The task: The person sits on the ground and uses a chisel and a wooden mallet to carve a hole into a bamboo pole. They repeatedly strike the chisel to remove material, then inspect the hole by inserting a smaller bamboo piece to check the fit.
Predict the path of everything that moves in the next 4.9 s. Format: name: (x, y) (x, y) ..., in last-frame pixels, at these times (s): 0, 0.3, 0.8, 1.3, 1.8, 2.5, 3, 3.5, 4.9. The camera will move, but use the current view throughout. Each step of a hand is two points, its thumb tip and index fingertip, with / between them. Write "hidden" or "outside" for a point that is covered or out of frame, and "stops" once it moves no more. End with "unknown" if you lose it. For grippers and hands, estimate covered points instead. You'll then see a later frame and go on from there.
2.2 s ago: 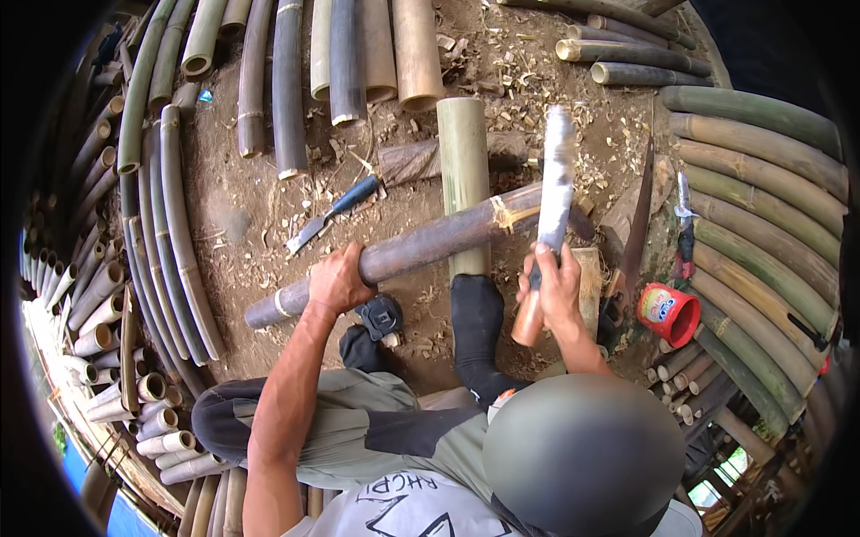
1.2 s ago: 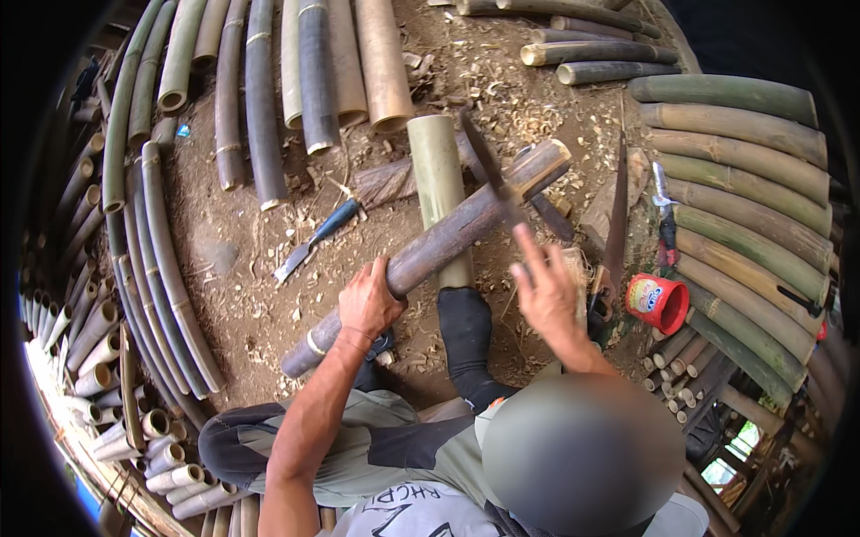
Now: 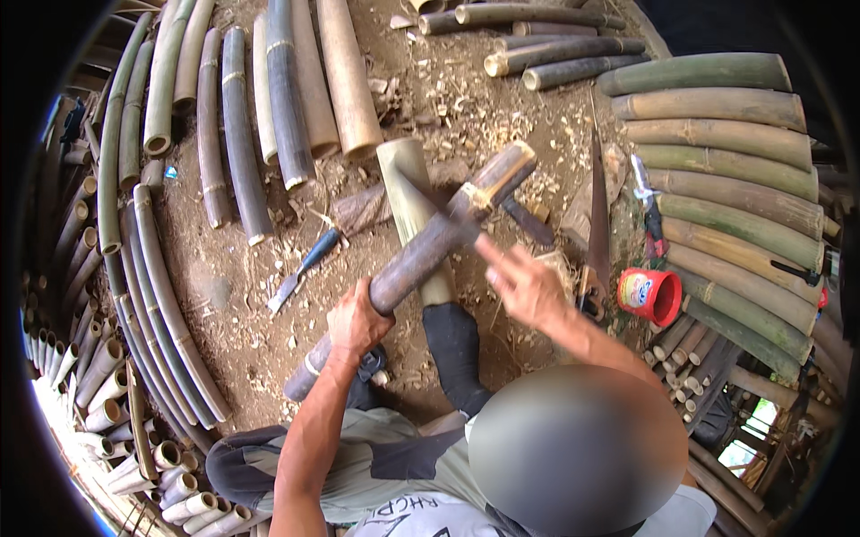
dark bamboo pole with a notched end: (414, 262) (413, 263) (412, 263) (452, 205) (456, 228) (435, 243) (421, 257) (425, 259) (333, 351)
machete with a wooden handle: (460, 226) (478, 212) (484, 202) (620, 215) (579, 269) (460, 267) (441, 261) (605, 176) (584, 233)
left hand: (385, 312)/(369, 282) (384, 312)/(369, 282) (384, 311)/(368, 281) (469, 224)/(439, 161) (502, 183)/(508, 143) (518, 190)/(513, 179) (387, 326)/(359, 287) (390, 321)/(377, 287) (397, 378)/(287, 332)
right hand: (489, 277)/(477, 245) (503, 253)/(492, 222) (501, 247)/(492, 216) (618, 225)/(624, 202) (579, 309)/(583, 287) (501, 300)/(491, 265) (478, 300)/(469, 271) (598, 185)/(608, 164) (573, 257)/(571, 242)

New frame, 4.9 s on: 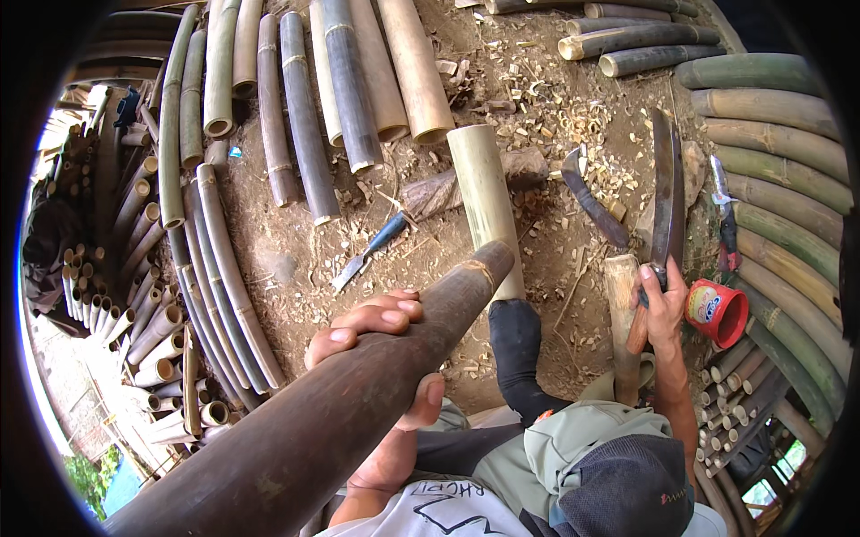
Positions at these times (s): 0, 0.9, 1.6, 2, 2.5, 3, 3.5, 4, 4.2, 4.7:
dark bamboo pole with a notched end: (370, 383) (400, 379) (311, 154) (289, 115) (288, 153) stops
machete with a wooden handle: (658, 242) (565, 282) (655, 265) (732, 398) (557, 243) (733, 137) (400, 198) (428, 235) (423, 240) (421, 237)
wooden club mallet: (623, 322) (623, 322) (623, 322) (623, 322) (623, 322) (623, 322) (620, 299) (693, 276) (709, 233) (518, 179)
left hand: (445, 387)/(337, 334) (460, 389)/(348, 327) (320, 121)/(293, 125) (290, 180)/(290, 179) (570, 232)/(538, 222) (732, 219)/(723, 208) (381, 254)/(365, 237) (410, 251)/(377, 243) (409, 255)/(372, 255) (405, 247)/(370, 252)
right hand: (645, 267)/(644, 250) (588, 284)/(598, 273) (652, 310)/(675, 270) (734, 416)/(720, 407) (760, 359)/(756, 342) (739, 346)/(813, 283) (606, 342)/(643, 312) (683, 349)/(683, 296) (709, 331)/(692, 263) (577, 254)/(570, 178)

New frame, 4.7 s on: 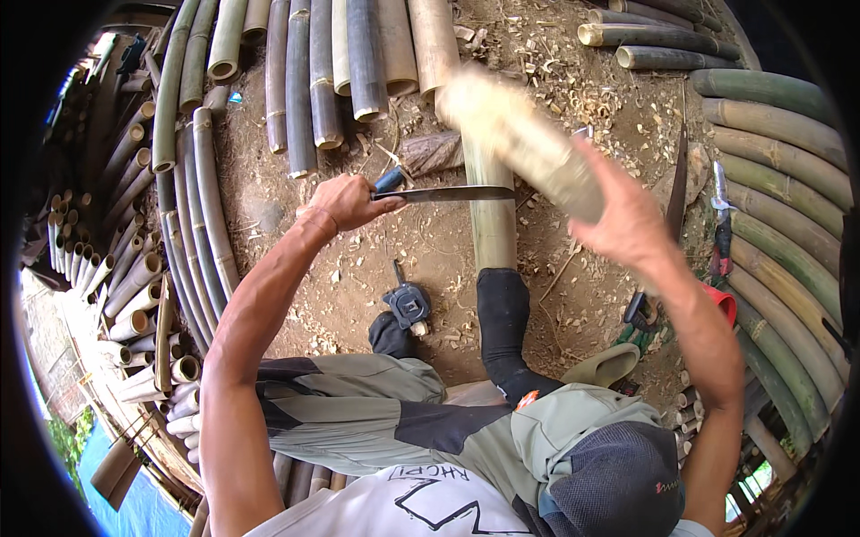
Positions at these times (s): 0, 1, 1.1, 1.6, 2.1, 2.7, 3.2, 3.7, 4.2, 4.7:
machete with a wooden handle: (417, 195) (431, 148) (417, 146) (420, 260) (418, 259) (419, 247) (414, 240) (422, 237) (418, 232) (420, 191)
wooden club mallet: (527, 141) (711, 130) (739, 174) (618, 189) (585, 186) (495, 386) (554, 247) (481, 405) (543, 332) (644, 181)
left hand: (399, 202)/(362, 206) (415, 160)/(368, 143) (411, 160)/(371, 157) (389, 273)/(379, 264) (385, 273)/(378, 264) (380, 253)/(372, 251) (376, 250)/(369, 251) (384, 247)/(377, 244) (408, 244)/(374, 233) (401, 202)/(361, 205)
right hand: (578, 225)/(579, 149) (684, 177)/(709, 134) (704, 228)/(728, 178) (614, 278)/(652, 202) (598, 280)/(628, 194) (547, 331)/(511, 319) (575, 297)/(545, 254) (540, 370)/(511, 346) (589, 359)/(596, 302) (645, 290)/(669, 197)

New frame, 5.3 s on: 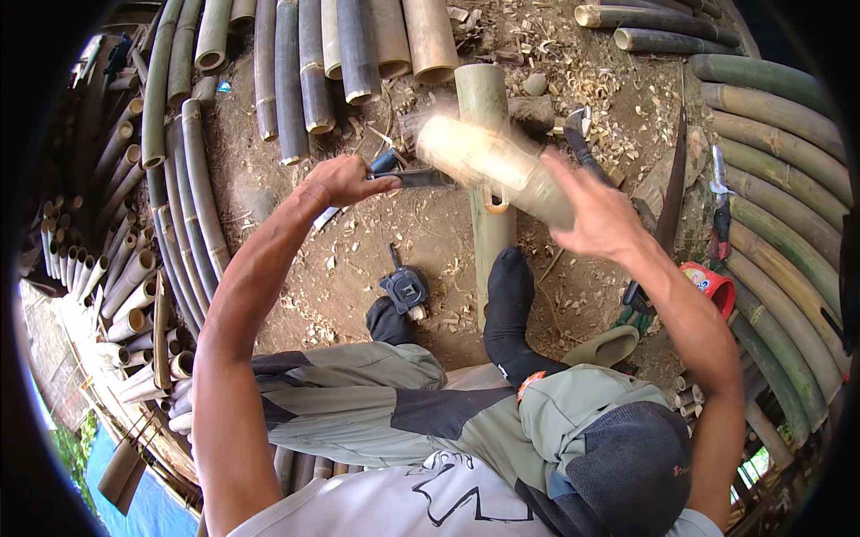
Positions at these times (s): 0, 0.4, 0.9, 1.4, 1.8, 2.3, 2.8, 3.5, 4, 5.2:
machete with a wooden handle: (410, 179) (406, 190) (406, 218) (293, 97) (303, 63) (289, 68) stops
wooden club mallet: (504, 172) (486, 165) (502, 252) (573, 267) (584, 295) (565, 346) (542, 294) stops
carving knife with a curved dark handle: (583, 150) (583, 150) (583, 150) (583, 150) (583, 150) (583, 150) (616, 201) (757, 390) (776, 349) (510, 190)
left hand: (399, 189)/(350, 198) (393, 197)/(349, 207) (376, 231)/(365, 219) (296, 95)/(273, 116) (306, 95)/(272, 86) (342, 113)/(318, 119) (502, 227)/(466, 222) (462, 209)/(444, 205) (466, 191)/(457, 194) (515, 249)/(513, 262)
right hand: (558, 237)/(555, 165) (548, 232)/(542, 153) (568, 251)/(553, 197) (573, 324)/(603, 281) (560, 338)/(601, 319) (571, 301)/(601, 289) (580, 177)/(598, 148) (736, 318)/(722, 316) (774, 311)/(775, 299) (513, 273)/(517, 250)

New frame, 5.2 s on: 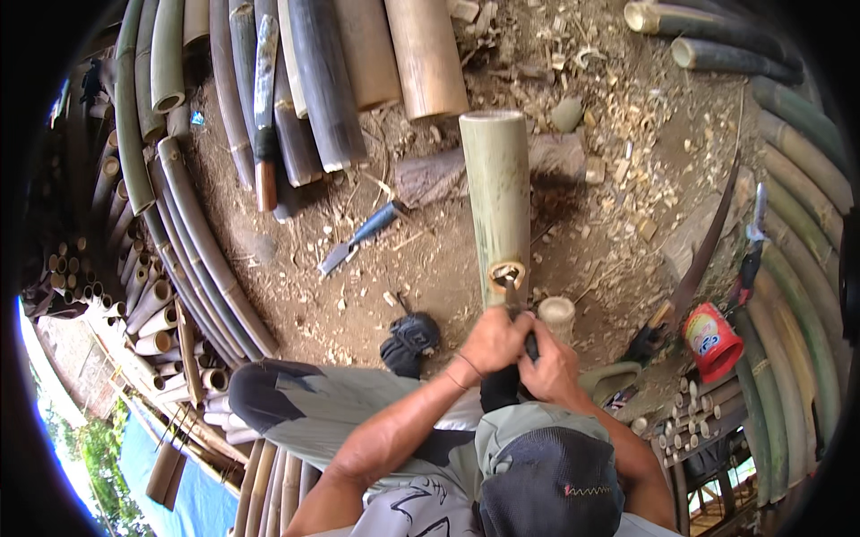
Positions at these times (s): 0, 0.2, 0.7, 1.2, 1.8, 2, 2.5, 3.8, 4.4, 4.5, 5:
carving knife with a curved dark handle: (521, 322) (538, 306) (541, 306) (546, 314) (453, 324) (502, 303) (515, 302) (519, 332) (515, 335) (519, 339) (478, 284)
left hand: (526, 317)/(524, 326) (538, 291)/(555, 300) (536, 291)/(543, 309) (527, 317)/(548, 304) (432, 348)/(422, 324) (451, 306)/(462, 295) (477, 307)/(477, 299) (507, 370)/(497, 353) (503, 373)/(498, 334) (517, 372)/(507, 339) (471, 294)/(461, 283)
right hand: (521, 345)/(528, 321) (555, 326)/(554, 304) (548, 322)/(547, 300) (540, 307)/(543, 292) (469, 295)/(445, 310) (511, 271)/(496, 274) (524, 276)/(501, 274) (518, 303)/(507, 310) (514, 305)/(504, 316) (515, 314)/(510, 325) (520, 274)/(498, 273)

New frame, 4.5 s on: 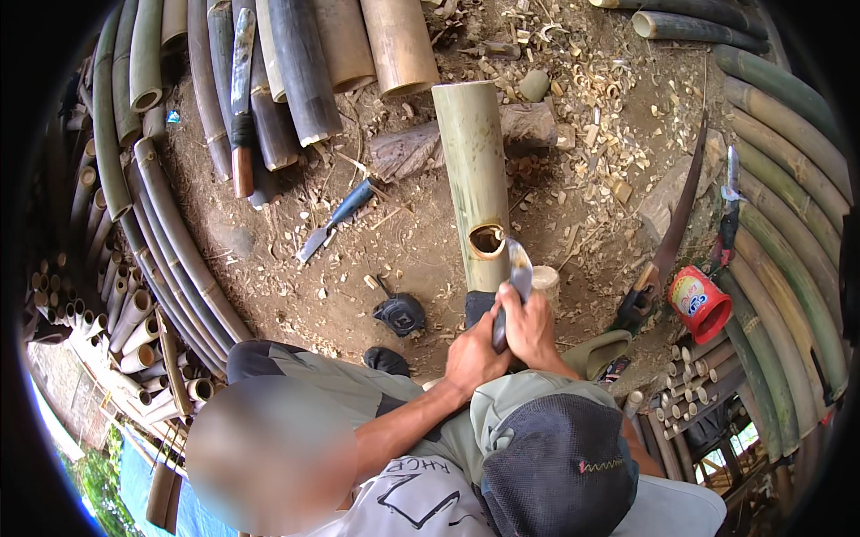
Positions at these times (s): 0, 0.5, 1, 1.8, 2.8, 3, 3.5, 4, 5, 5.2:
carving knife with a curved dark handle: (507, 309) (458, 248) (532, 302) (531, 259) (496, 299) (490, 300) (534, 298) (560, 279) (551, 238) (551, 229)
left hand: (507, 346)/(493, 314) (454, 261)/(443, 251) (515, 365)/(474, 327) (519, 242)/(535, 253) (496, 273)/(496, 300) (485, 268)/(479, 291) (519, 269)/(538, 270) (524, 259)/(555, 252) (494, 239)/(525, 245) (495, 230)/(515, 247)
right hand: (500, 284)/(495, 297) (501, 239)/(480, 239) (528, 294)/(513, 275) (539, 271)/(531, 254) (490, 311)/(499, 289) (476, 314)/(483, 287) (550, 312)/(537, 282) (559, 292)/(556, 269) (538, 264)/(536, 251) (531, 253)/(527, 244)

